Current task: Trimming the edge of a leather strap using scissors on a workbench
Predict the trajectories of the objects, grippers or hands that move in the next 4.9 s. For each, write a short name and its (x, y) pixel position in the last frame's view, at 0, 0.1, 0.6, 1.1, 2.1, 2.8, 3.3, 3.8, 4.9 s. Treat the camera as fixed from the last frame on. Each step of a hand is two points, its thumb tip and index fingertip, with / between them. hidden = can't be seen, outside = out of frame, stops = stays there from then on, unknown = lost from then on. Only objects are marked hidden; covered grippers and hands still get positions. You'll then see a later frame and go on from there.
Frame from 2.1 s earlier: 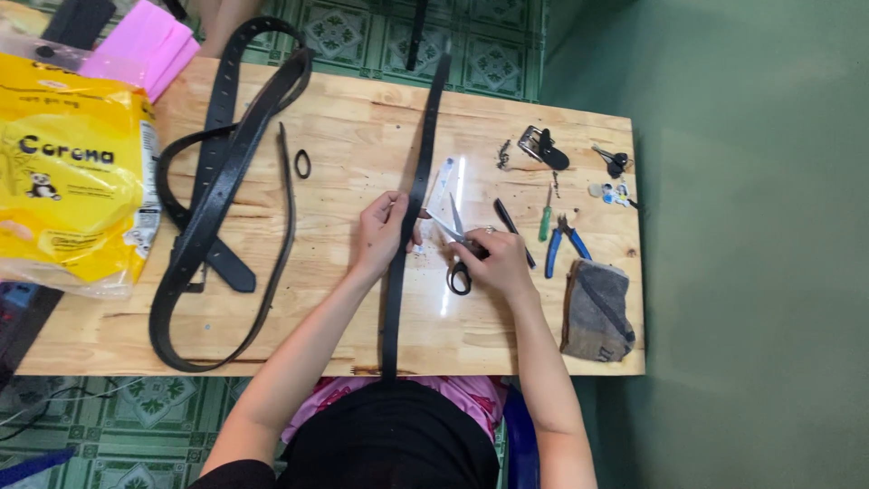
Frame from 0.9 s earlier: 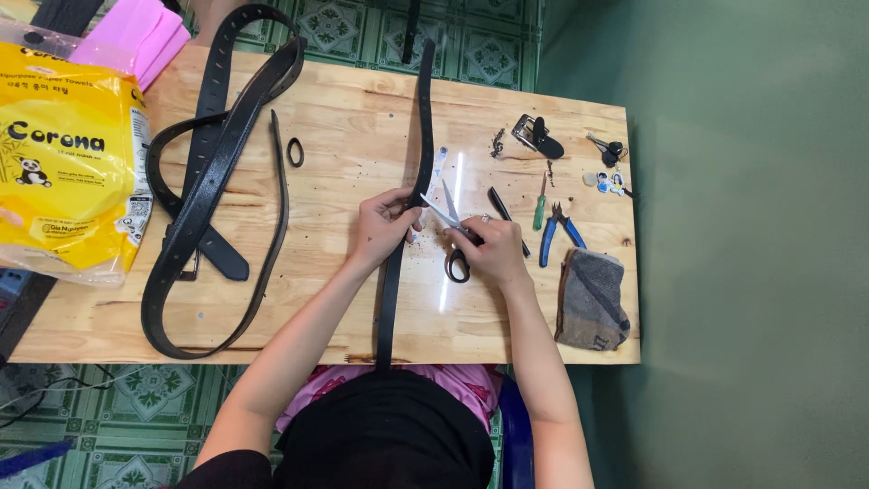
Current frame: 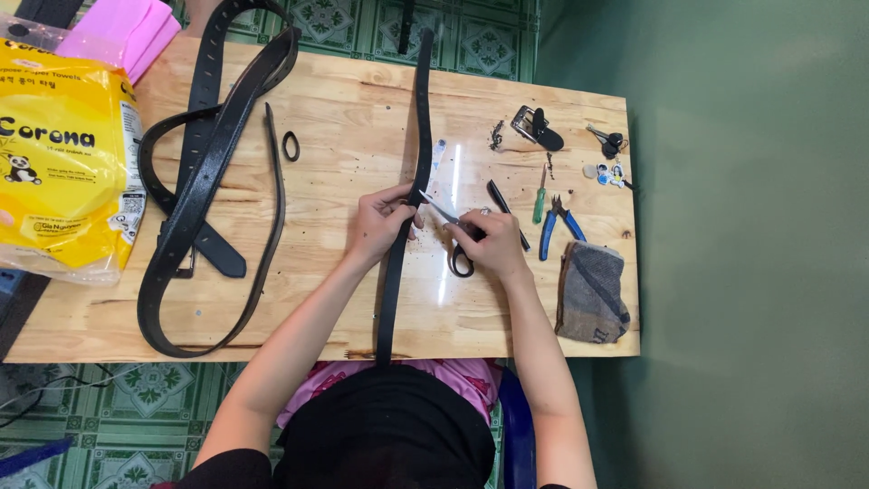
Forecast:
large black-handled scissors: (458, 224) (460, 219) (449, 224) (452, 211) (452, 211) (453, 210) (486, 200) (499, 189) (508, 182)
left hand: (416, 207)/(424, 185) (415, 206)/(425, 184) (407, 190)/(417, 183) stops
right hand: (449, 225)/(459, 227) (447, 227)/(461, 225) (444, 230)/(446, 223) (452, 215)/(445, 197) (450, 217)/(445, 199) (452, 213)/(445, 194) (477, 202)/(481, 204) (490, 196)/(483, 190) (493, 221)/(496, 167)

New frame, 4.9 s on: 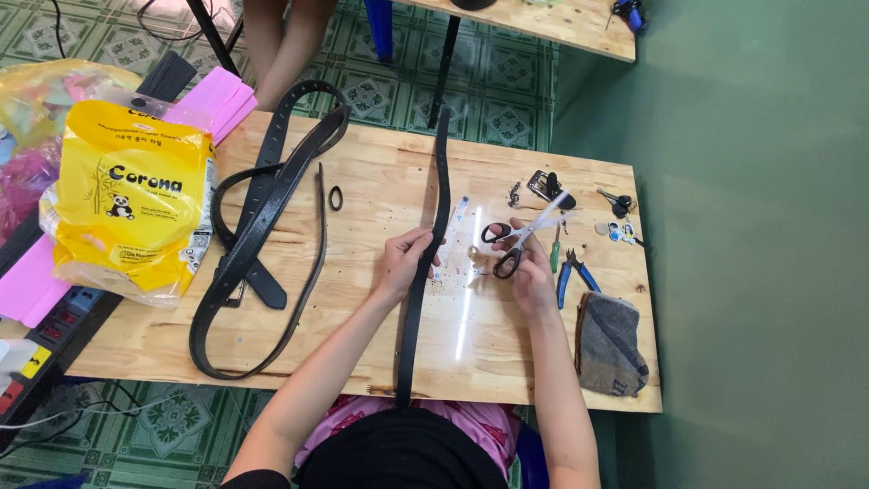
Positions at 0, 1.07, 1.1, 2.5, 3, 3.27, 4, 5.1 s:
black leather strap: (429, 253) (425, 246) (425, 247) (418, 244) (419, 245) (421, 244) (418, 246) (411, 242)
large black-handled scissors: (524, 234) (467, 249) (467, 250) (472, 251) (468, 256) (471, 254) (476, 245) (466, 240)
left hand: (433, 235)/(441, 229) (425, 233)/(432, 228) (424, 231)/(432, 228) (422, 227)/(426, 218) (423, 228)/(427, 221) (426, 229)/(431, 223) (418, 224)/(425, 221) (417, 221)/(421, 217)
right hand: (511, 268)/(514, 221) (474, 269)/(474, 244) (477, 268)/(475, 245) (485, 266)/(478, 247) (483, 274)/(473, 255) (488, 272)/(478, 254) (486, 265)/(484, 241) (479, 264)/(478, 241)

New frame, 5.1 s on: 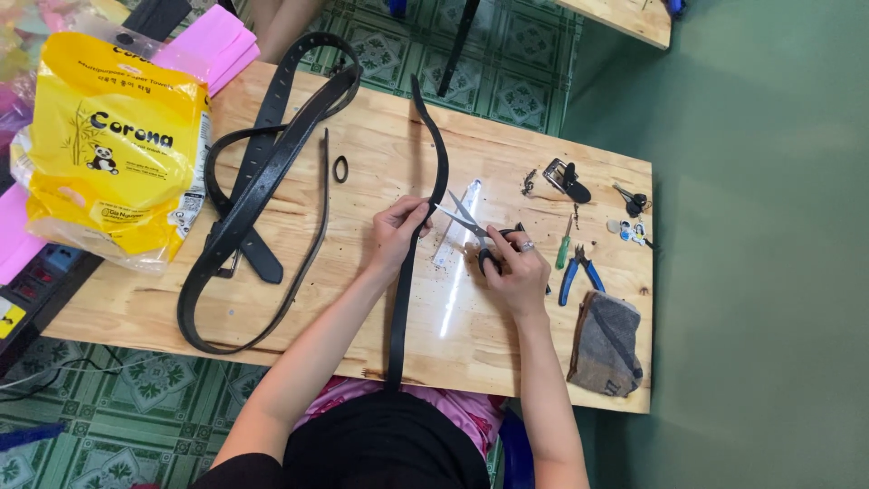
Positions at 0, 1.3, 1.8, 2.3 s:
left hand: (428, 205)/(433, 201) (438, 217)/(441, 210) (433, 216)/(437, 214) (437, 224)/(446, 210)

